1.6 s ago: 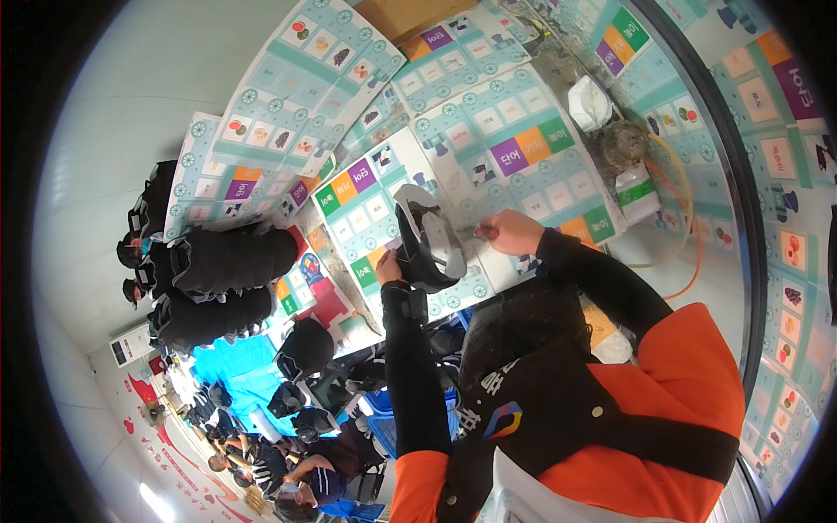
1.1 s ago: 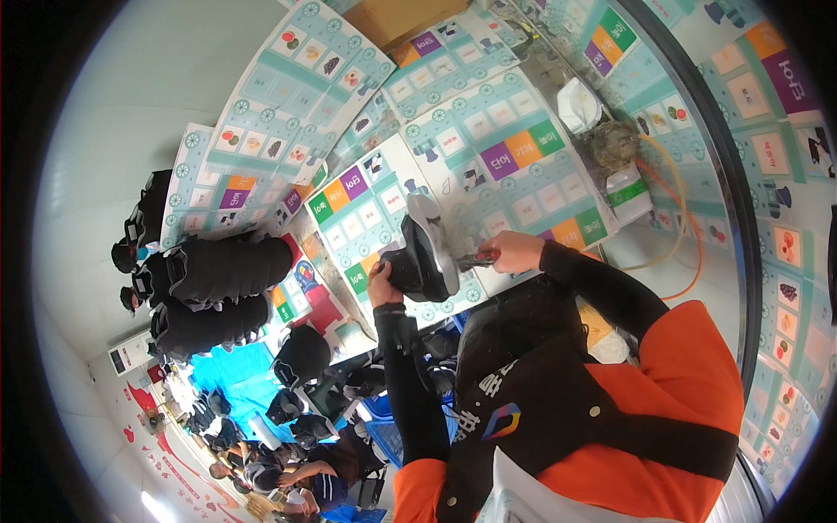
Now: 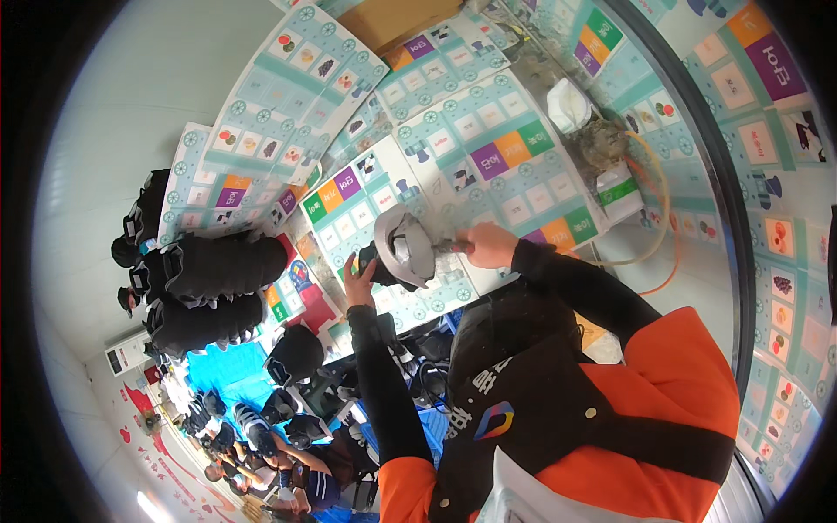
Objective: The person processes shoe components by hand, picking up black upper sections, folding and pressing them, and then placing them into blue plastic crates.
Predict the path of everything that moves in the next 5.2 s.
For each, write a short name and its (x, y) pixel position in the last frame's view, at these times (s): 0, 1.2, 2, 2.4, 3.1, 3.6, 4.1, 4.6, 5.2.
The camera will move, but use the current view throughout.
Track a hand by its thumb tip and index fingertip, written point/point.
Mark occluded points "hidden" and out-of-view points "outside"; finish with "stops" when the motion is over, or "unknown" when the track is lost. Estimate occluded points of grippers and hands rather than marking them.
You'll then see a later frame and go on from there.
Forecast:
black and gray padded fabric upper: (400, 248) (407, 257) (408, 264) (408, 266) (410, 267) (411, 268) (406, 266) (402, 275) (388, 249)
pneumatic hand tool with red grip: (460, 246) (461, 240) (457, 249) (460, 238) (458, 259) (462, 265) (460, 273) (491, 218) (465, 240)
left hand: (369, 265)/(358, 259) (372, 240)/(371, 243) (374, 247)/(373, 249) (375, 248)/(374, 251) (377, 252)/(375, 255) (377, 253)/(376, 256) (375, 250)/(374, 254) (367, 279)/(355, 274) (409, 221)/(399, 221)
right hand: (469, 254)/(462, 248) (467, 250)/(464, 242) (462, 256)/(463, 250) (464, 249)/(463, 243) (463, 268)/(463, 268) (473, 275)/(477, 274) (471, 279)/(473, 279) (496, 236)/(492, 226) (474, 250)/(466, 241)

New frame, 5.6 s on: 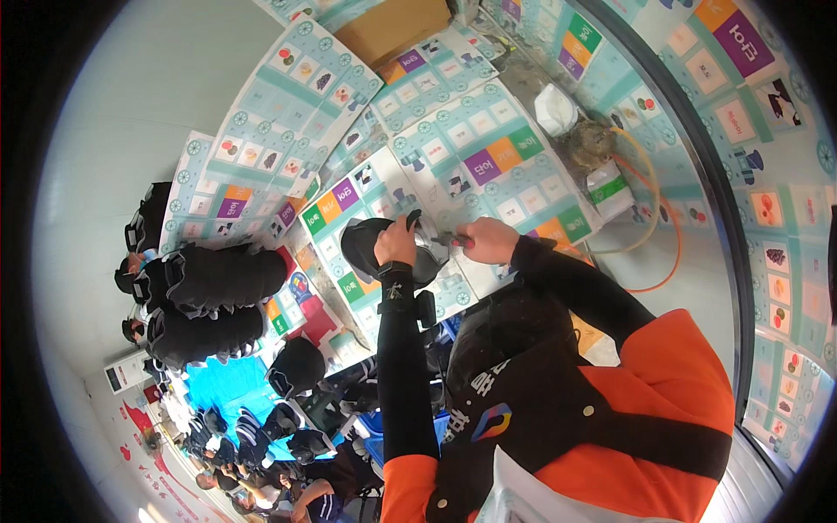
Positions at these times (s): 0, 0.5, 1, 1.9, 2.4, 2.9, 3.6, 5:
black and gray padded fabric upper: (392, 250) (392, 251) (358, 231) (378, 226) (382, 247) (385, 261) (375, 260) (405, 259)
pneumatic hand tool with red grip: (459, 239) (461, 242) (470, 226) (456, 226) (454, 234) (449, 250) (454, 244) (490, 198)
left hand: (413, 222)/(404, 222) (413, 225)/(403, 226) (375, 228)/(370, 213) (407, 224)/(397, 215) (415, 255)/(403, 256) (416, 277)/(406, 275) (391, 276)/(384, 278) (357, 286)/(360, 282)
right hand: (468, 248)/(465, 242) (470, 249)/(467, 242) (477, 241)/(473, 232) (464, 232)/(465, 230) (463, 241)/(463, 239) (463, 256)/(459, 250) (466, 256)/(465, 254) (471, 211)/(481, 205)

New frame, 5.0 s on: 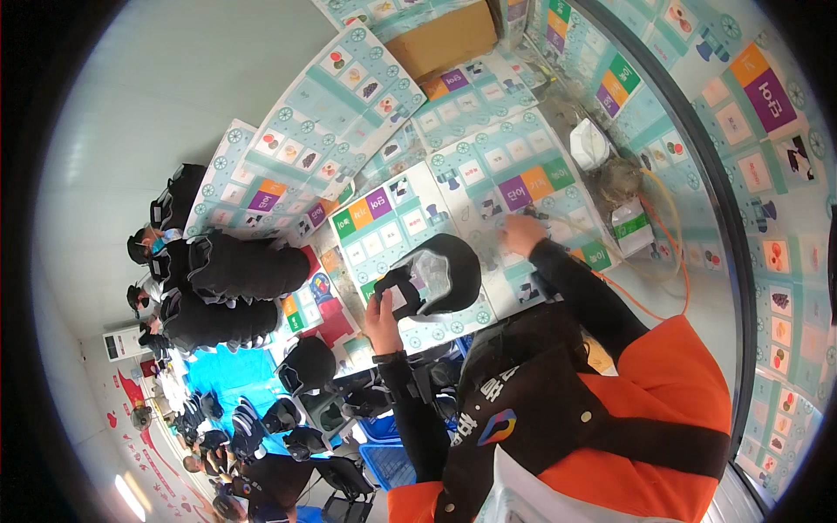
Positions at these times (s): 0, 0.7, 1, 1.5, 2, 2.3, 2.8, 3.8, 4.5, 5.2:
black and gray padded fabric upper: (433, 276) (425, 252) (431, 248) (429, 251) (418, 249) (411, 244) (412, 243) (423, 248) (425, 256) (407, 268)
pneumatic hand tool with red grip: (518, 225) (524, 225) (501, 232) (507, 240) (516, 234) (509, 241) (516, 250) (509, 251) (521, 241) (497, 254)
left hand: (384, 296)/(387, 293) (399, 256)/(399, 260) (402, 247)/(407, 253) (401, 251)/(406, 256) (386, 256)/(387, 253) (378, 249)/(381, 247) (373, 251)/(376, 245) (394, 247)/(396, 236) (386, 251)/(388, 244) (391, 297)/(379, 292)
right hand: (499, 235)/(508, 230) (525, 239)/(519, 224) (500, 251)/(500, 245) (509, 258)/(508, 253) (513, 251)/(510, 240) (515, 254)/(512, 244) (526, 261)/(522, 251) (521, 255)/(514, 247) (533, 250)/(525, 242) (505, 264)/(501, 257)

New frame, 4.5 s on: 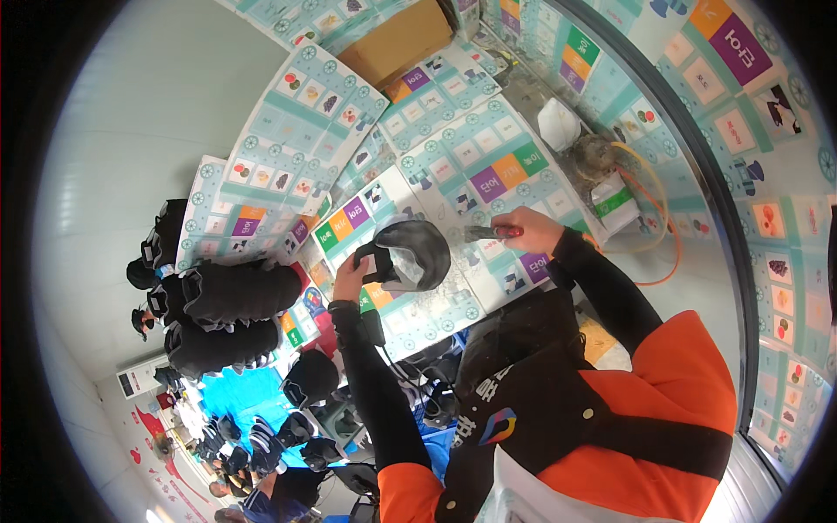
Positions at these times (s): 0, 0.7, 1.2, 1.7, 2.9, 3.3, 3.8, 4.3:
black and gray padded fabric upper: (408, 256) (394, 270) (306, 405) (308, 384) (310, 376) stops
black and gray padded fabric upper: hidden hidden hidden hidden (351, 385) (435, 325) (435, 315) (397, 322)
pneumatic hand tool with red grip: (496, 233) (474, 248) (500, 219) (510, 228) stops
left hand: (367, 257)/(369, 250) (379, 301)/(367, 297) (294, 430)/(291, 427) (306, 383)/(295, 391) (319, 380)/(317, 370) (404, 323)/(396, 315) (386, 309)/(397, 310) (333, 308)/(342, 291)
right hand: (509, 240)/(500, 233) (484, 257)/(480, 250) (500, 212)/(492, 205) (362, 297)/(354, 294) (351, 363)/(323, 358) (433, 298)/(430, 286) (428, 275)/(431, 276) (402, 262)/(391, 248)

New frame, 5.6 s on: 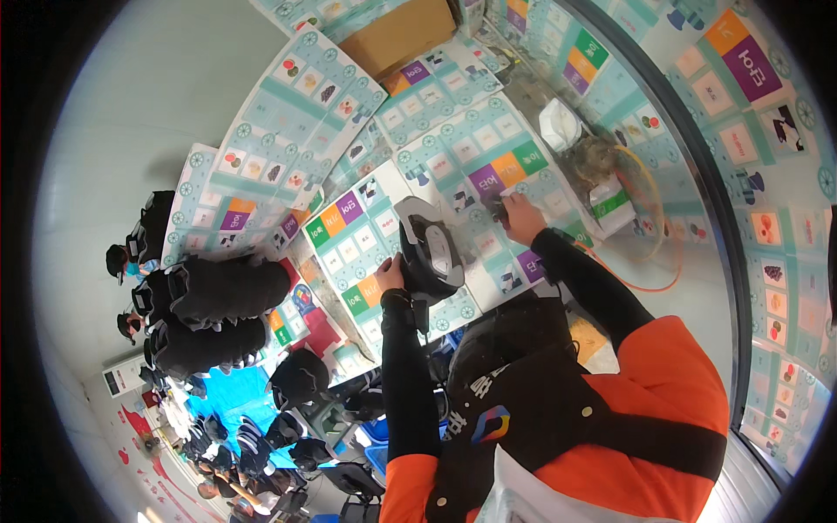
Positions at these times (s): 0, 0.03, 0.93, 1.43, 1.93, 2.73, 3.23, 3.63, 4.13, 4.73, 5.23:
black and gray padded fabric upper: (428, 250) (423, 254) (422, 254) (427, 251) (427, 256) (411, 255) (404, 252) (409, 252) (411, 275) (412, 279) (412, 286)
pneumatic hand tool with red grip: (500, 211) (492, 215) (475, 259) (478, 255) (480, 252) (470, 253) (461, 258) (470, 247) (461, 257) (456, 264) (454, 277)
left hand: (395, 254)/(388, 258) (393, 257)/(386, 261) (392, 262)/(382, 263) (395, 261)/(388, 263) (395, 266)/(387, 265) (381, 256)/(377, 271) (377, 258)/(363, 269) (382, 257)/(363, 257) (390, 276)/(370, 280) (388, 278)/(371, 283) (390, 288)/(376, 295)
right hand: (507, 221)/(504, 206) (502, 224)/(499, 210) (484, 261)/(477, 257) (483, 260)/(474, 255) (491, 259)/(481, 256) (482, 260)/(469, 251) (476, 264)/(464, 254) (478, 257)/(468, 247) (474, 264)/(465, 260) (467, 269)/(456, 262) (466, 280)/(460, 278)

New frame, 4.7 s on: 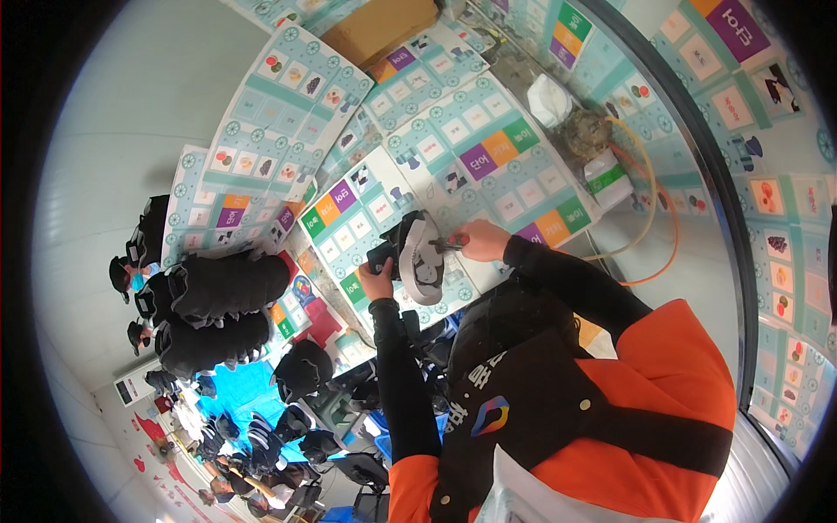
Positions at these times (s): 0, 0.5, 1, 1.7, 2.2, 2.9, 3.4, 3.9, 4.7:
black and gray padded fabric upper: (413, 258) (414, 265) (422, 275) (417, 282) (414, 276) (394, 277) (397, 280) (405, 243) (413, 234)
pneumatic hand tool with red grip: (454, 241) (453, 254) (461, 254) (459, 269) (458, 258) (496, 201) (496, 196) (480, 221) (482, 228)
left hand: (389, 257)/(372, 263) (391, 268)/(378, 275) (396, 281)/(385, 287) (397, 284)/(386, 292) (390, 286)/(378, 288) (392, 269)/(387, 262) (393, 280)/(384, 268) (408, 220)/(412, 216) (429, 200)/(430, 198)
right hand: (467, 246)/(455, 239) (466, 257)/(460, 255) (469, 261)/(476, 262) (477, 269)/(478, 270) (472, 269)/(465, 263) (503, 209)/(496, 205) (502, 209)/(491, 200) (487, 235)/(483, 222) (497, 236)/(491, 229)

